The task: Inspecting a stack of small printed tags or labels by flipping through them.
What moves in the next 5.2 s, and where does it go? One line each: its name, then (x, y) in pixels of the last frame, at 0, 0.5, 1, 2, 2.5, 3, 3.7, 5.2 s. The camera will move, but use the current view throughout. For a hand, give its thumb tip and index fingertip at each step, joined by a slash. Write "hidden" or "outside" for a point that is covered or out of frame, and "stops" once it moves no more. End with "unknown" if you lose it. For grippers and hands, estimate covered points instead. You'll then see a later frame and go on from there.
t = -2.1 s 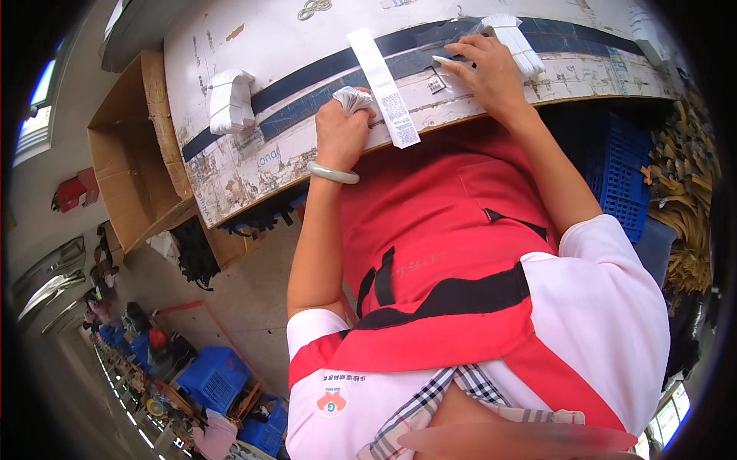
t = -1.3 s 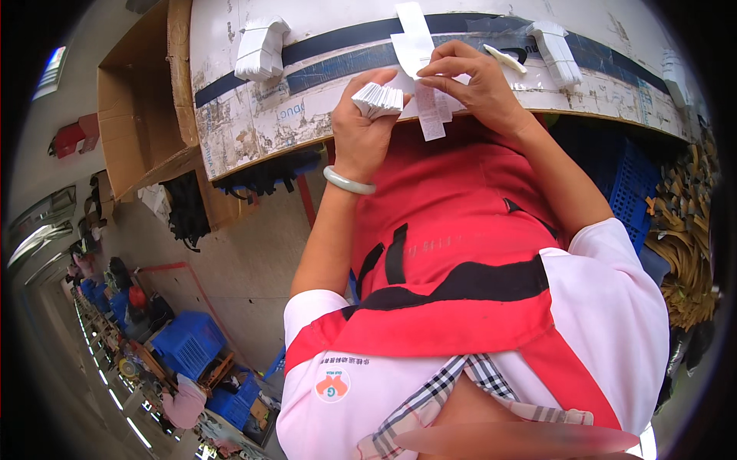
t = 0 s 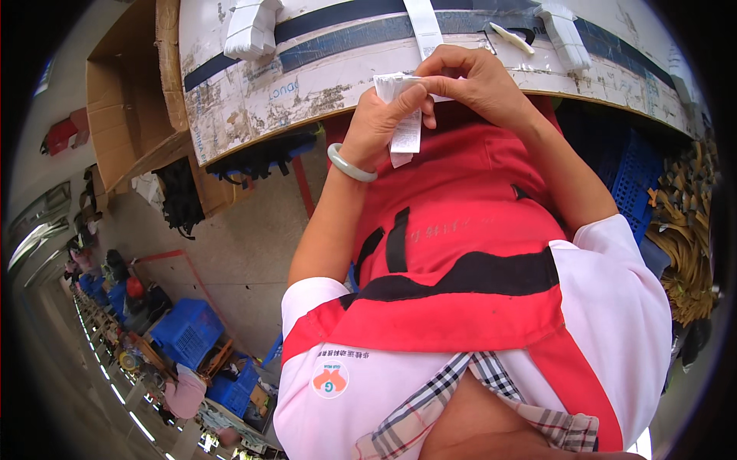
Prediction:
bundle of folded white labels: (395, 92) (384, 75) (387, 83) (403, 107) (404, 113) (407, 107) (378, 84) (395, 98)
white printed label: (424, 25) (416, 71) (421, 84) (414, 122) (414, 130) hidden hidden hidden
white printed label: hidden hidden hidden hidden hidden (430, 50) (432, 64) (408, 124)
left hand: (419, 86)/(431, 91) (396, 70)/(401, 54) (407, 90)/(410, 72) (370, 78)/(431, 99) (383, 86)/(434, 108) (428, 109)/(431, 117) (407, 87)/(402, 75) (412, 89)/(426, 92)
right hand: (425, 84)/(418, 82) (434, 56)/(427, 50) (435, 76)/(427, 69) (426, 86)/(419, 85) (423, 97)/(421, 95) (428, 102)/(420, 81) (431, 48)/(427, 39) (420, 93)/(419, 99)

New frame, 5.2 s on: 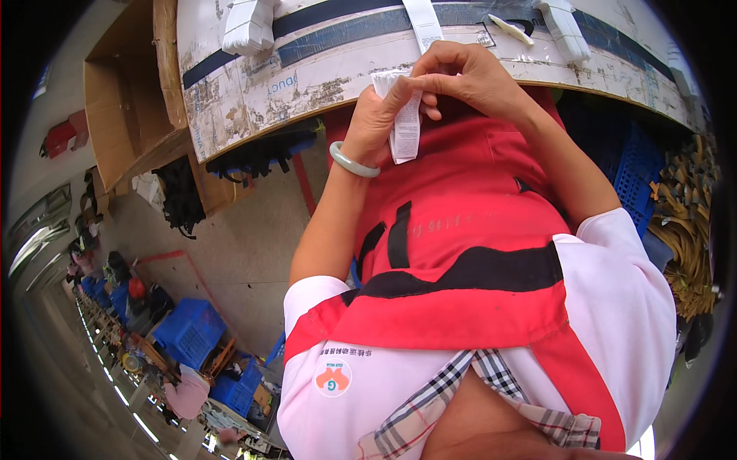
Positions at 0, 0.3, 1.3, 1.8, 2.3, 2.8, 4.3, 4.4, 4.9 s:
bundle of folded white labels: (394, 90) (388, 83) (378, 75) (388, 82) (375, 64) (373, 70) (387, 79) (381, 74) (370, 60)
white printed label: (424, 23) (430, 40) (419, 82) (412, 117) hidden hidden hidden hidden hidden
white printed label: hidden hidden hidden (432, 43) (422, 56) (414, 66) (414, 106) (404, 113) hidden
left hand: (411, 80)/(425, 83) (412, 78)/(420, 77) (408, 75)/(408, 69) (407, 71)/(419, 74) (407, 53)/(393, 35) (405, 68)/(400, 56) (406, 69)/(418, 63) (405, 69)/(410, 63) (405, 63)/(394, 49)
right hand: (419, 84)/(418, 90) (428, 25)/(428, 19) (426, 64)/(424, 66) (430, 34)/(427, 27) (429, 38)/(435, 34) (428, 60)/(420, 51) (430, 21)/(434, 15) (427, 21)/(433, 15) (429, 28)/(434, 23)

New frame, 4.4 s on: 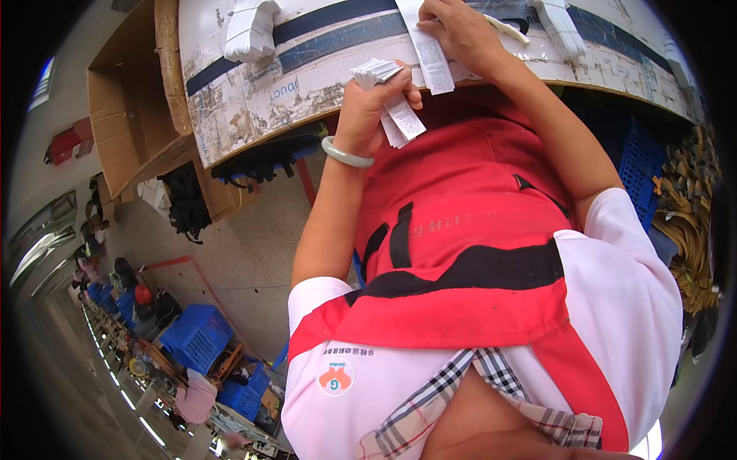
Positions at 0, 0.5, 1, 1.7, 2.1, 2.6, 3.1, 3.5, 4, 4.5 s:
bundle of folded white labels: (380, 78) (369, 65) (374, 71) (373, 74) (386, 83) (385, 67) (378, 70) (377, 75) (382, 76) (387, 87)
white printed label: (426, 46) (427, 58) (411, 80) (424, 113) (406, 118) hidden hidden hidden hidden hidden
white printed label: hidden hidden hidden hidden (427, 48) (418, 68) (415, 69) (414, 75) (421, 94) (409, 122)
left hand: (403, 73)/(408, 67) (404, 66)/(393, 53) (403, 72)/(399, 60) (403, 64)/(411, 71) (405, 72)/(416, 71) (398, 56)/(399, 37) (398, 81)/(405, 58) (402, 76)/(403, 61) (408, 78)/(409, 70) (405, 75)/(418, 76)
right hand: (424, 24)/(429, 18) (426, 31)/(430, 25) (423, 57)/(419, 49) (424, 84)/(427, 88) (421, 26)/(421, 22) (427, 40)/(431, 35) (430, 59)/(422, 51) (427, 66)/(419, 57) (420, 67)/(420, 66) (425, 28)/(428, 19)

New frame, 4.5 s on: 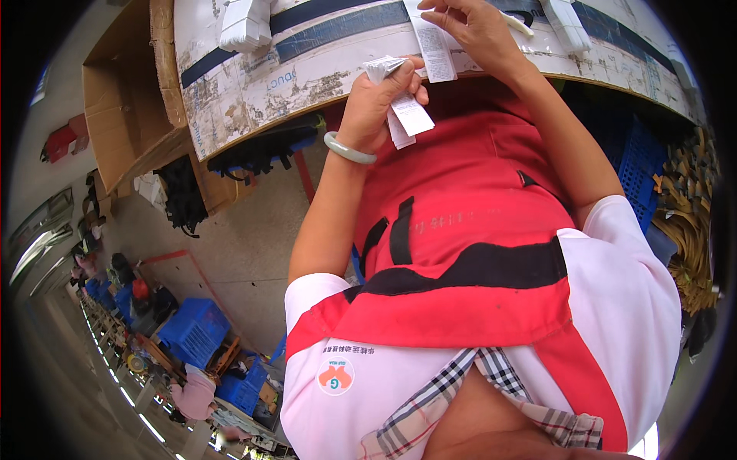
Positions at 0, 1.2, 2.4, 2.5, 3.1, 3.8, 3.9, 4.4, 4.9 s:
bundle of folded white labels: (389, 76) (387, 50) (381, 65) (381, 65) (379, 68) (392, 82) (389, 80) (376, 58) (375, 55)
white printed label: (431, 40) (430, 54) (420, 69) (421, 70) (419, 82) (411, 122) hidden hidden hidden
white printed label: hidden hidden hidden hidden hidden (429, 40) (428, 38) (432, 42) (416, 64)
left hand: (408, 65)/(421, 65) (404, 43)/(403, 25) (403, 67)/(409, 52) (402, 69)/(410, 53) (400, 77)/(406, 55) (411, 73)/(423, 76) (411, 71)/(422, 73) (412, 58)/(404, 48) (402, 59)/(401, 45)
right hand: (429, 17)/(431, 8) (432, 27)/(435, 22) (431, 54)/(425, 47) (431, 55)/(425, 48) (426, 57)/(417, 52) (425, 33)/(422, 28) (423, 17)/(423, 11) (432, 19)/(436, 15) (428, 40)/(423, 32)

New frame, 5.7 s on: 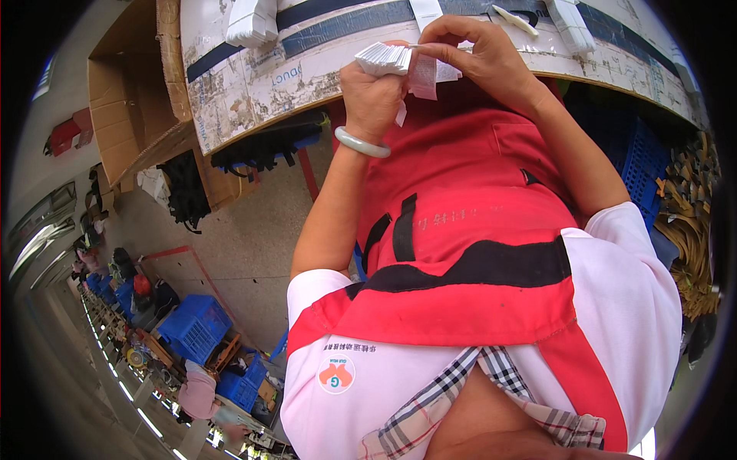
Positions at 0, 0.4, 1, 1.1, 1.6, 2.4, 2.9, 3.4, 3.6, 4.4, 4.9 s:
bundle of folded white labels: (383, 60) (395, 82) (404, 114) (416, 117) (436, 110) (381, 74) (382, 68) (383, 73) (386, 75) (399, 80) (379, 63)
white printed label: (423, 71) (417, 111) hidden hidden hidden hidden hidden hidden hidden hidden hidden
white printed label: hidden hidden (437, 41) (437, 41) (437, 41) (431, 43) (424, 78) (423, 74) (424, 68) (411, 107) hidden
white printed label: hidden hidden hidden hidden hidden hidden hidden hidden hidden (438, 47) (419, 60)
left hand: (413, 57)/(411, 50) (405, 64)/(429, 75) (430, 118)/(431, 116) (438, 127)/(437, 128) (463, 119)/(462, 120) (414, 71)/(408, 59) (407, 76)/(412, 59) (414, 70)/(413, 62) (420, 72)/(416, 63) (415, 69)/(428, 70) (411, 60)/(398, 43)
right hand: (427, 50)/(424, 45) (419, 69)/(415, 70) (427, 134)/(406, 93) (433, 132)/(410, 97) (490, 30)/(491, 21) (433, 33)/(425, 25) (429, 60)/(421, 45) (435, 64)/(428, 55) (435, 65)/(430, 59) (427, 33)/(422, 28) (430, 37)/(423, 30)

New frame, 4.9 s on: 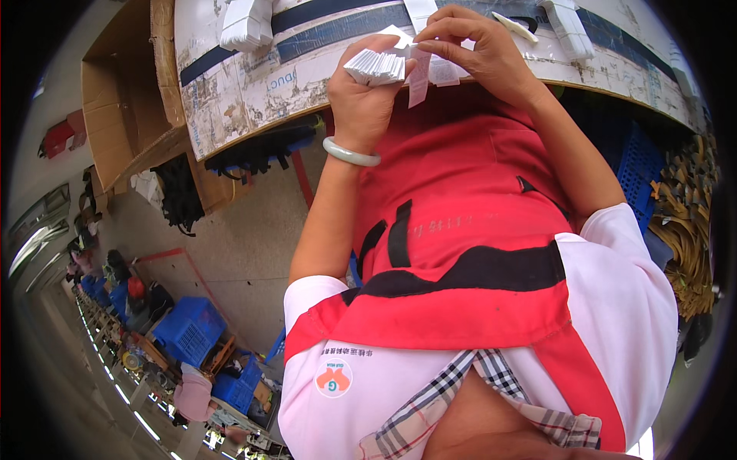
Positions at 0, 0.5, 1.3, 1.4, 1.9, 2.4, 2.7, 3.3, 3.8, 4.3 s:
bundle of folded white labels: (375, 69) (373, 74) (390, 81) (388, 79) (375, 71) (379, 77) (379, 78) (391, 86) (385, 75) (382, 60)
white printed label: (417, 67) (414, 77) (402, 116) hidden hidden hidden hidden hidden hidden hidden
white printed label: hidden hidden (431, 42) (433, 42) (416, 75) (422, 84) (422, 85) (412, 118) hidden hidden
white printed label: hidden hidden hidden hidden hidden hidden hidden (426, 22) (433, 44) (418, 60)
left hand: (408, 67)/(396, 49) (409, 72)/(403, 58) (414, 70)/(423, 70) (415, 71)/(418, 69) (400, 77)/(403, 58) (409, 81)/(408, 63) (407, 80)/(408, 65) (416, 74)/(428, 79) (418, 74)/(418, 70) (404, 66)/(402, 44)
right hand: (429, 44)/(421, 36) (427, 62)/(422, 58) (425, 19)/(427, 14) (425, 20)/(429, 14) (429, 56)/(421, 50) (431, 65)/(423, 58) (429, 70)/(425, 65) (420, 70)/(417, 70) (431, 16)/(435, 13) (433, 41)/(432, 33)

